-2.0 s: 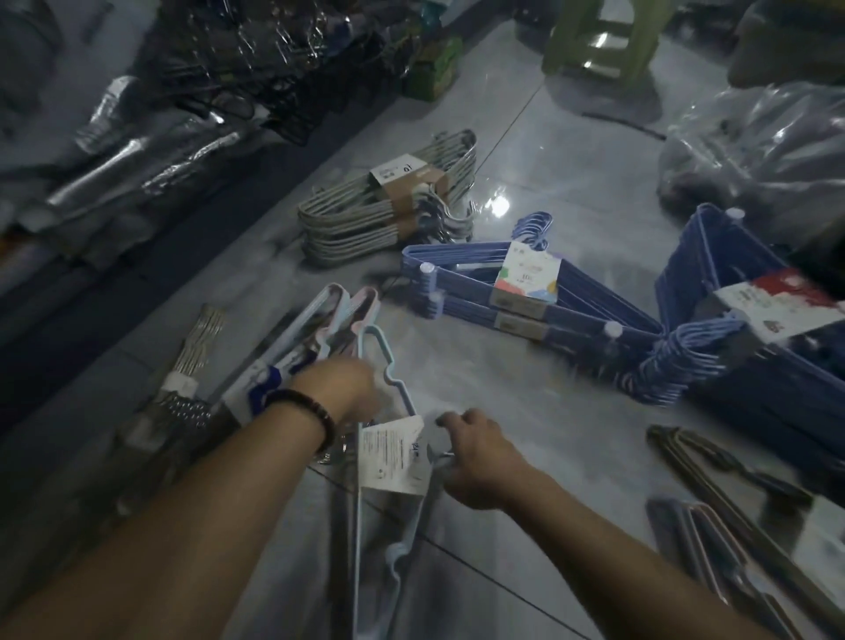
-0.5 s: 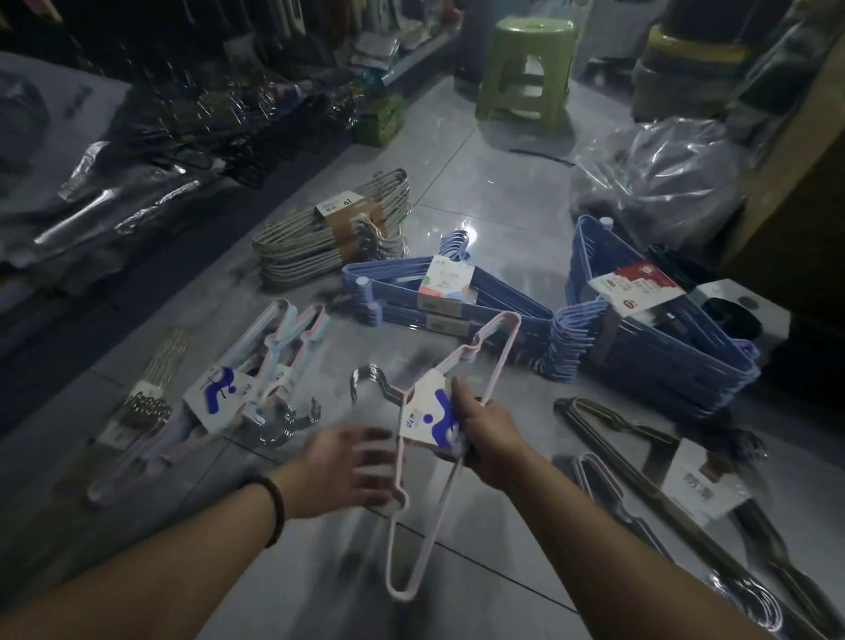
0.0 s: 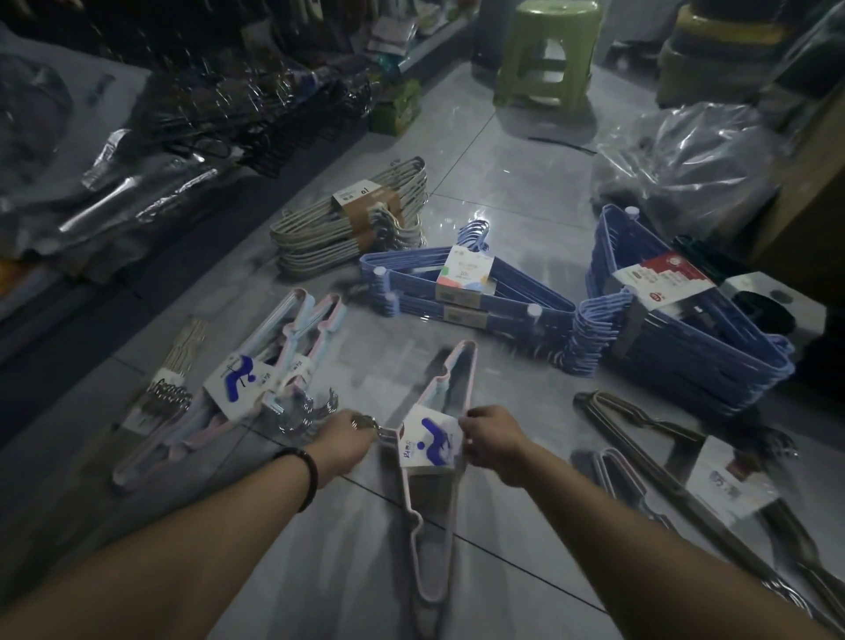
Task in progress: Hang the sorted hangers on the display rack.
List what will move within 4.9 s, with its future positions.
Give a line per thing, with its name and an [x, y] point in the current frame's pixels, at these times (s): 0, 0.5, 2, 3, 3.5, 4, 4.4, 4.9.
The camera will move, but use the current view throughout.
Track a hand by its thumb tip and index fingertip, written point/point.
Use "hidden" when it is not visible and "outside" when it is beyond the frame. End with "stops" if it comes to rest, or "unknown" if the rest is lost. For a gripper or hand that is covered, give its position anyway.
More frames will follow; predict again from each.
pink and blue hanger pack: [432, 442] [448, 456] [484, 452] [556, 502] [556, 502] hidden hidden hidden
pink and blue hanger pack: [630, 491] [630, 491] [696, 612] [686, 545] [506, 432] [466, 434] [470, 440] [461, 451]
left hand: [370, 432]/[371, 431] [579, 425]/[547, 422] [431, 479]/[431, 486] [650, 548]/[630, 545] [486, 465]/[495, 436] [429, 474]/[444, 451] [433, 473]/[443, 449] [266, 408]/[228, 409]
right hand: [461, 427]/[456, 433] [652, 449]/[666, 466] [571, 440]/[582, 458] [659, 462]/[643, 449] [562, 379]/[590, 396] [552, 427]/[558, 454] [551, 432]/[564, 446] [399, 403]/[405, 409]

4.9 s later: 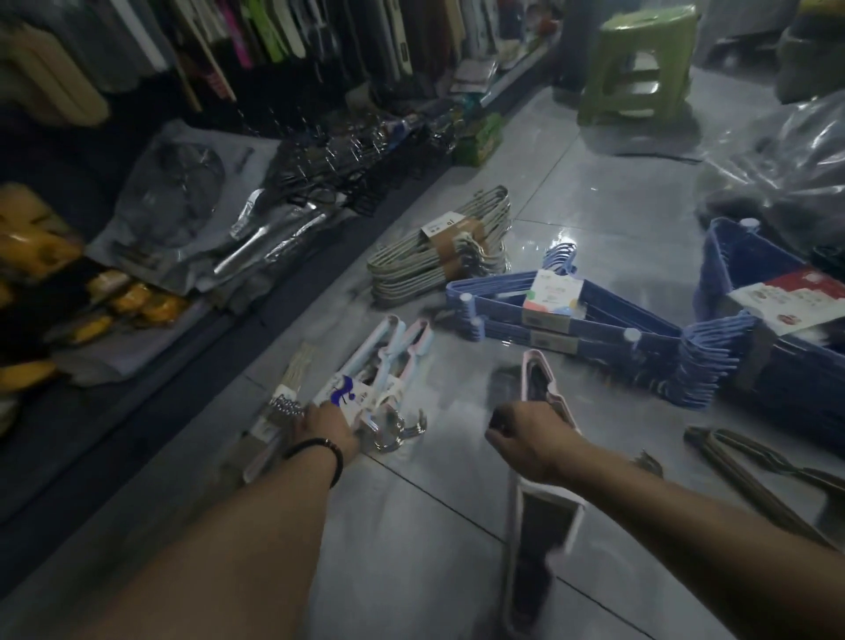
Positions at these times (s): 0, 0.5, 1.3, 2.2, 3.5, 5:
pink and blue hanger pack: [346, 393] [343, 400] [453, 371] [499, 405] [555, 462] [551, 459]
pink and blue hanger pack: [393, 385] [393, 385] [393, 385] [393, 385] [393, 385] [455, 326]
beige hanger pack with white label: [276, 412] [276, 412] [276, 412] [336, 459] [301, 461] [301, 461]
left hand: [363, 425]/[332, 423] [350, 429]/[330, 457] [455, 414]/[456, 415] [356, 443]/[342, 418] [518, 409]/[513, 426] [454, 412]/[446, 405]
right hand: [488, 427]/[494, 434] [488, 439]/[485, 450] [525, 370]/[534, 378] [565, 366]/[555, 388] [655, 467]/[663, 473] [545, 328]/[559, 338]

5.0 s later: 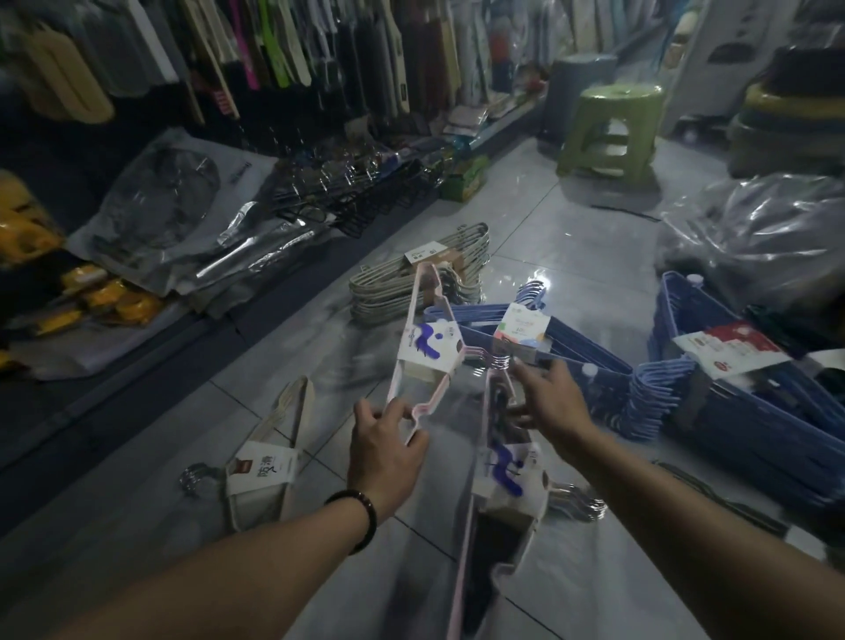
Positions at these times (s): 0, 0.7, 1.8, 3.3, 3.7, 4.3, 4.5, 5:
pink and blue hanger pack: [429, 347] [545, 427] [520, 474] stops
beige hanger pack with white label: [261, 468] [261, 468] [264, 468] outside outside outside outside outside
beige hanger pack with white label: [779, 530] [779, 530] [779, 530] [779, 530] [779, 530] outside outside outside
left hand: [421, 429]/[415, 421] [506, 461]/[499, 462] [279, 517]/[263, 496] [684, 451]/[661, 441] [825, 553]/[807, 524] outside/[793, 565] outside/[810, 628] outside
right hand: [510, 355]/[523, 366] [637, 417]/[621, 438] [388, 429]/[404, 422] unknown

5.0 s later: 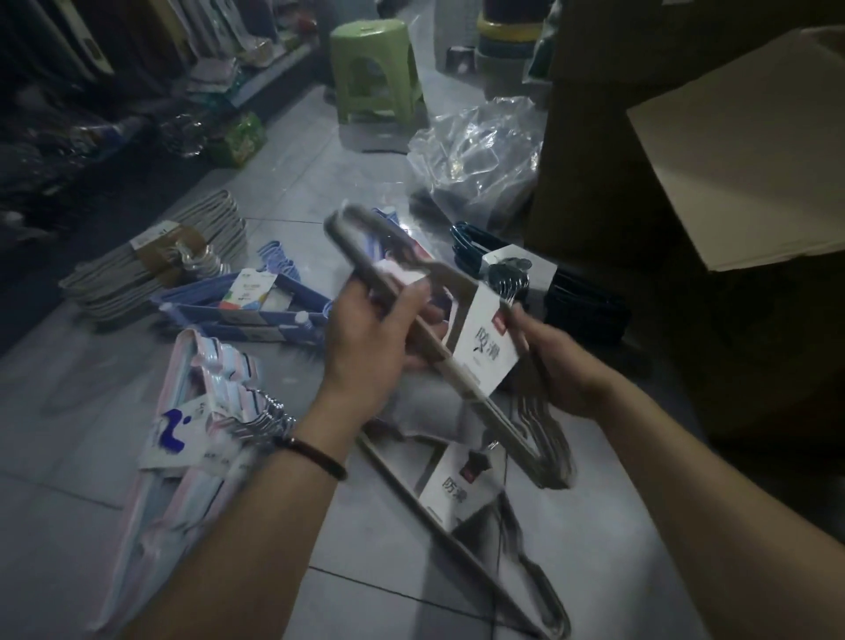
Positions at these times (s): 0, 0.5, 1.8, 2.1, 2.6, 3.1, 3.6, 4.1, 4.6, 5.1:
beige hanger pack with white label: [481, 346] [489, 452] [472, 494] [478, 495] [446, 500] hidden hidden hidden hidden hidden
beige hanger pack with white label: [459, 488] [459, 488] [459, 488] [433, 495] [388, 409] hidden hidden hidden hidden hidden
left hand: [420, 282]/[414, 282] [541, 566]/[556, 578] [413, 483]/[380, 467] [407, 452]/[395, 471] [383, 440]/[395, 441] unknown
right hand: [514, 303]/[481, 352] [514, 379]/[520, 401] [498, 432]/[518, 431] [497, 441]/[509, 444] [500, 388]/[530, 404] unknown

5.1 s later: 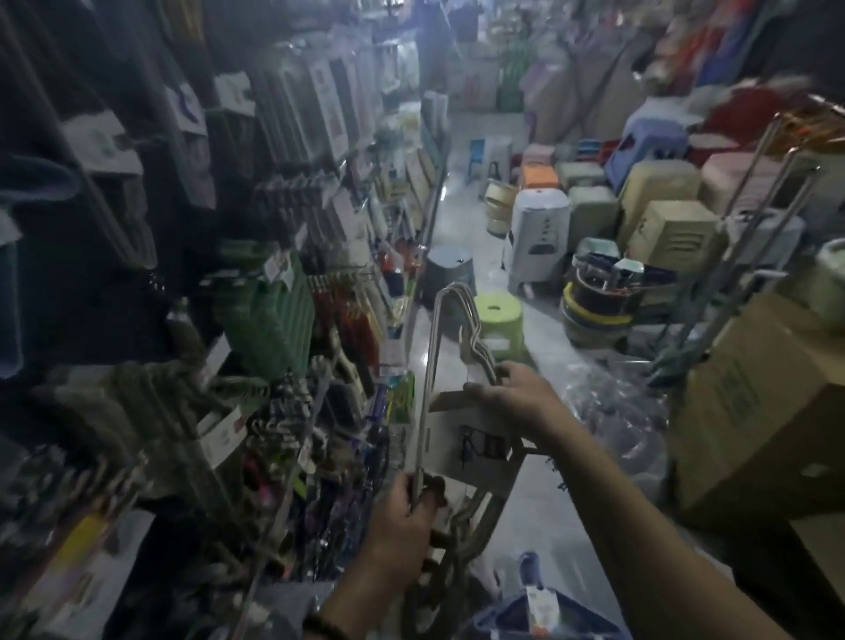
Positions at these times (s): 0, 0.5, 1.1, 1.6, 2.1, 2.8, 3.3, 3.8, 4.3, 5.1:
beige hanger pack with white label: [469, 446] [440, 315] [411, 162] [341, 100] [323, 102] [312, 82] [304, 83] [228, 103] [168, 122] outside
beige hanger pack with white label: [456, 406] [421, 281] [387, 161] [304, 139] [284, 143] [274, 152] [257, 125] [257, 134] [281, 141] [286, 122]
left hand: [432, 476]/[433, 489] [405, 291]/[402, 298] [359, 124]/[360, 143] [296, 82]/[295, 116] [231, 14]/[228, 87] outside outside outside outside outside
right hand: [459, 383]/[477, 381] [442, 270]/[437, 273] [385, 152]/[381, 157] [305, 123]/[287, 119] [248, 88]/[256, 96] [222, 46]/[226, 60] [217, 38]/[214, 42] [139, 44]/[132, 52] [100, 79]/[92, 85] [235, 42]/[245, 49]

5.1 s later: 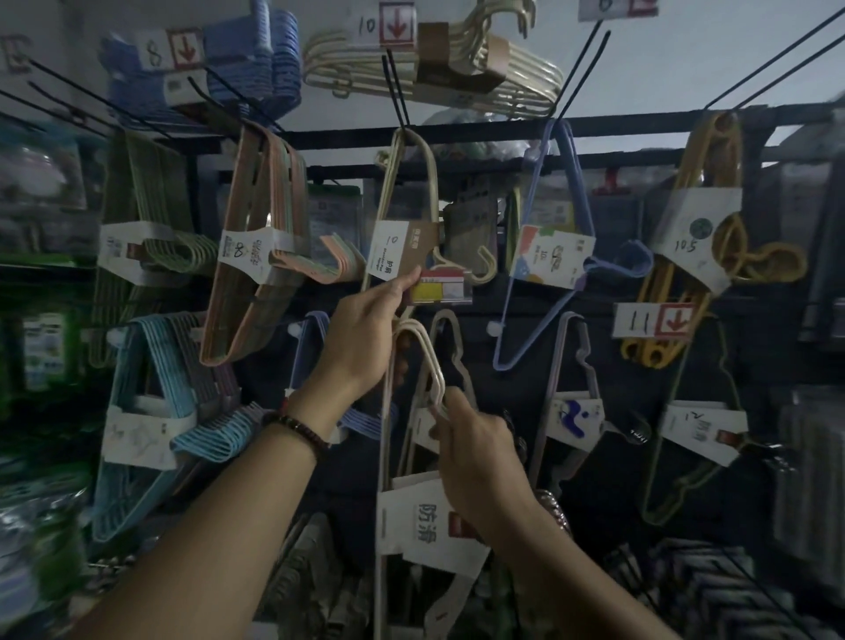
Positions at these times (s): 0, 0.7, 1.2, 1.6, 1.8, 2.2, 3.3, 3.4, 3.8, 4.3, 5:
beige hanger pack with white label: [430, 524] [452, 463] [441, 445] [442, 466] [440, 451] [453, 442] hidden hidden hidden hidden hidden
left hand: [393, 282]/[416, 268] [401, 324]/[413, 261] [426, 336]/[423, 264] [424, 337]/[422, 264] [426, 336]/[422, 264] [424, 348]/[422, 270] unknown
right hand: [440, 412]/[435, 424] [459, 380]/[457, 378] [454, 381]/[455, 375] [455, 390]/[455, 384] [456, 378]/[458, 379] [463, 382]/[475, 394] outside outside outside outside outside

